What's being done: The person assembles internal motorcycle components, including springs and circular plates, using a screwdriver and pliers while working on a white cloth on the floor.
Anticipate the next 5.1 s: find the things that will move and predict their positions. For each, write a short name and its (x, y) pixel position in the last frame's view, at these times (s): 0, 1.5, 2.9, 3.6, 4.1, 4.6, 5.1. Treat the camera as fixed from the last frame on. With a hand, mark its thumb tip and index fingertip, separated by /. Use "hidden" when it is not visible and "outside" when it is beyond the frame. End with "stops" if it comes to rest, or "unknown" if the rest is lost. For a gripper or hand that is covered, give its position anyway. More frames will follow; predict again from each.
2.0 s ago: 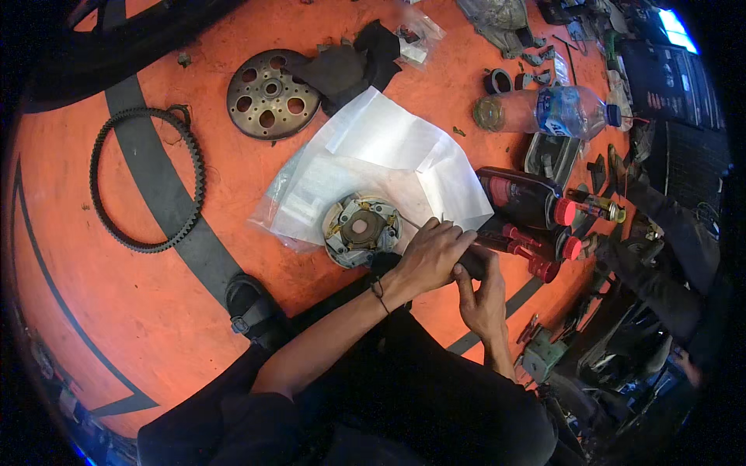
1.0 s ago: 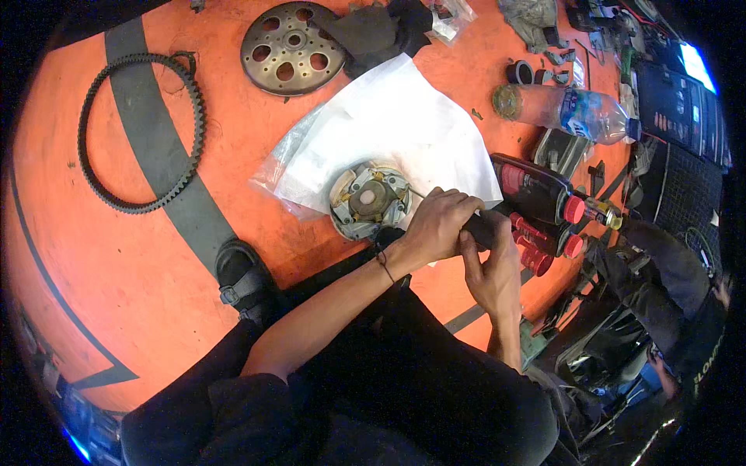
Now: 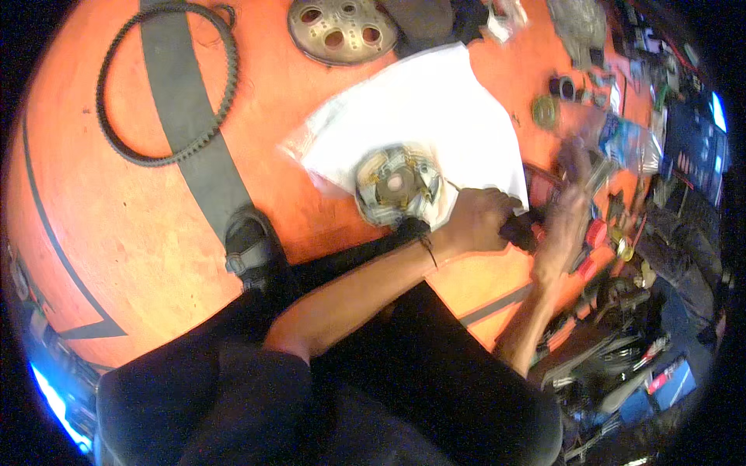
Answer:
round metal clutch shoe assembly: (396, 185) (391, 166) (373, 171) (389, 177) stops
dark-handled screwdriver: (512, 226) hidden hidden (440, 244) stops
left hand: (506, 223)/(511, 206) (408, 184)/(406, 168) (388, 167)/(384, 159) (411, 182)/(411, 167) (416, 183)/(414, 164) (415, 182)/(404, 175) (413, 183)/(407, 174)
right hand: (643, 186)/(631, 142) (435, 225)/(447, 218) (415, 206)/(413, 189) (429, 203)/(425, 192) (429, 195)/(422, 190) (426, 198)/(421, 193) (420, 191)/(416, 188)

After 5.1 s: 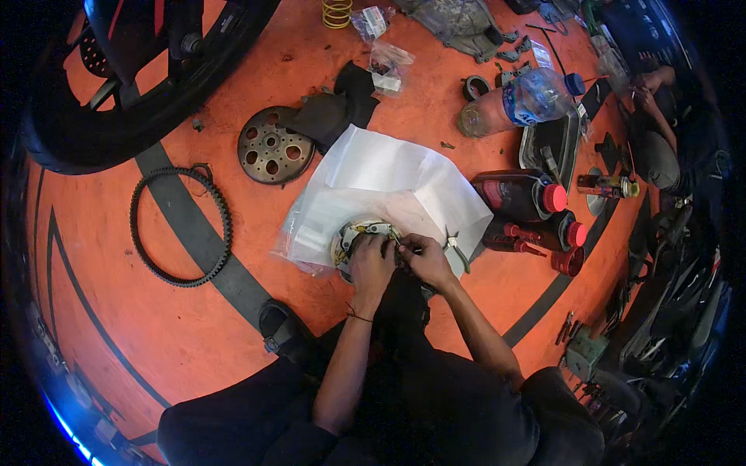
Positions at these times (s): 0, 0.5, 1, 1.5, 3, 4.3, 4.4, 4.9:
thin L-shaped hex key: (397, 240) (395, 242) (396, 239) (398, 244) (398, 238) (384, 188) (382, 188) (420, 204)
left hand: (392, 246)/(384, 240) (387, 243)/(377, 217) (388, 240)/(380, 220) (388, 238)/(381, 221) (388, 236)/(386, 222) (401, 232)/(390, 223) stops
right hand: (401, 250)/(400, 249) (396, 249)/(396, 252) (396, 244)/(400, 246) (397, 253)/(395, 265) (411, 251)/(403, 246) (392, 186)/(402, 189) (392, 183)/(402, 186) (434, 213)/(438, 202)

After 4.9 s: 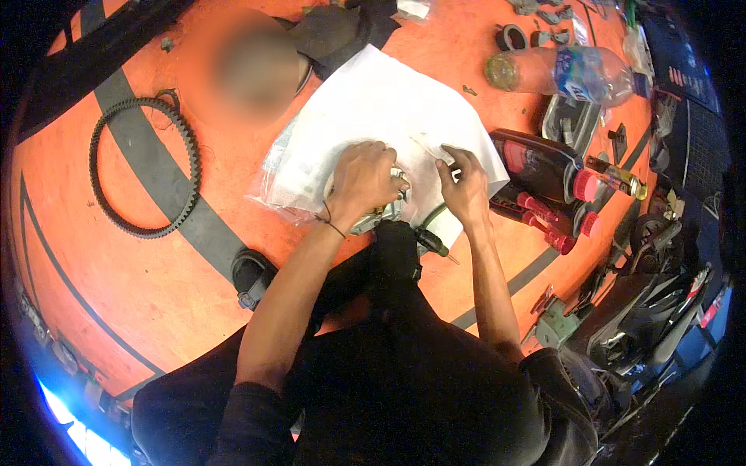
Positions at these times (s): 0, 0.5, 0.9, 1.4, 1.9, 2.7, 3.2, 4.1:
dark-handled screwdriver: (431, 241) (431, 241) (431, 241) (443, 236) (473, 215) (477, 221) (460, 226) (475, 220)
left hand: (402, 184)/(389, 167) (400, 183)/(388, 162) (393, 180)/(386, 160) (396, 176)/(390, 158) (444, 219)/(471, 187) (473, 227)/(491, 189) (464, 226)/(467, 204) (460, 224)/(460, 211)
right hand: (443, 165)/(448, 152) (462, 220)/(469, 217) (437, 211)/(466, 203) (437, 243)/(446, 226) (460, 223)/(482, 200) (460, 227)/(478, 206) (444, 238)/(458, 217) (625, 302)/(642, 238)

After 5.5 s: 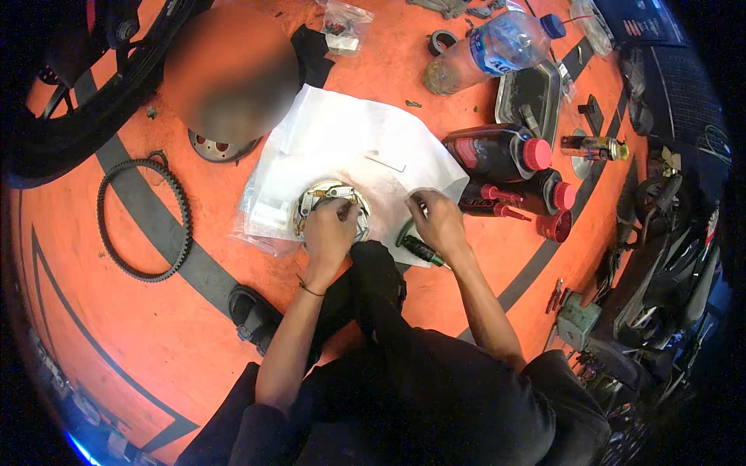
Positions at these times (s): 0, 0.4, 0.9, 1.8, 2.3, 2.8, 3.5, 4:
thin L-shaped hex key: (386, 163) (379, 166) (373, 215) (364, 204) (372, 211) (370, 208) (364, 203) hidden
left hand: (354, 206)/(347, 206) (357, 205)/(349, 202) (359, 211)/(352, 206) (356, 208)/(346, 183) (359, 207)/(346, 184) (361, 204)/(349, 188) stops
right hand: (407, 202)/(412, 199) (392, 178)/(394, 169) (382, 220)/(383, 216) (368, 209)/(373, 212) (379, 216)/(383, 214) (379, 214)/(380, 213) (384, 205)/(365, 201) (373, 193)/(357, 193)

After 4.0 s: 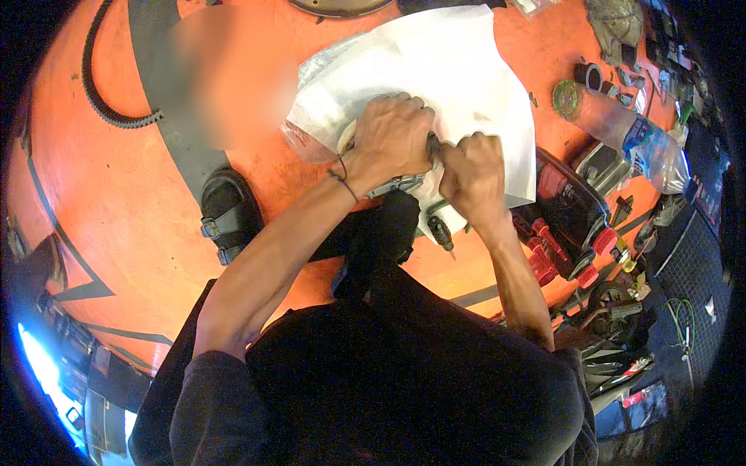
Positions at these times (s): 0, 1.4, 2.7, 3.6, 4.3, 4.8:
thin L-shaped hex key: hidden (469, 160) hidden (480, 129) stops
green-handled pliers: (489, 205) (489, 205) (473, 200) (486, 211) (475, 224) (447, 192)
left hand: (425, 145)/(421, 128) (429, 146)/(429, 121) (425, 146)/(421, 120) (425, 141)/(419, 119) (417, 112)/(402, 108) (416, 133)/(405, 104)
right hand: (457, 157)/(443, 147) (475, 167)/(478, 162) (433, 201)/(475, 205) (457, 212)/(476, 203) (446, 232)/(426, 187) (413, 175)/(420, 158)

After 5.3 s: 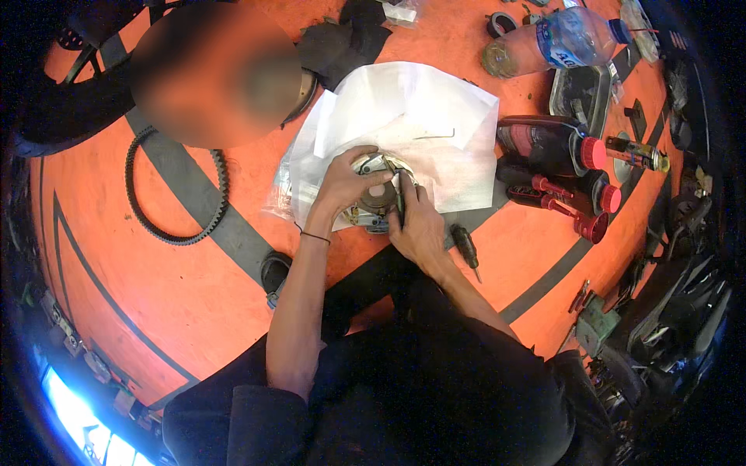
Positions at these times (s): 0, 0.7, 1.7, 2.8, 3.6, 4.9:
right hand: (394, 209)/(407, 171) (388, 210)/(404, 188) (398, 215)/(409, 197) (404, 208)/(410, 198) (400, 206)/(407, 199) (386, 201)/(390, 198)

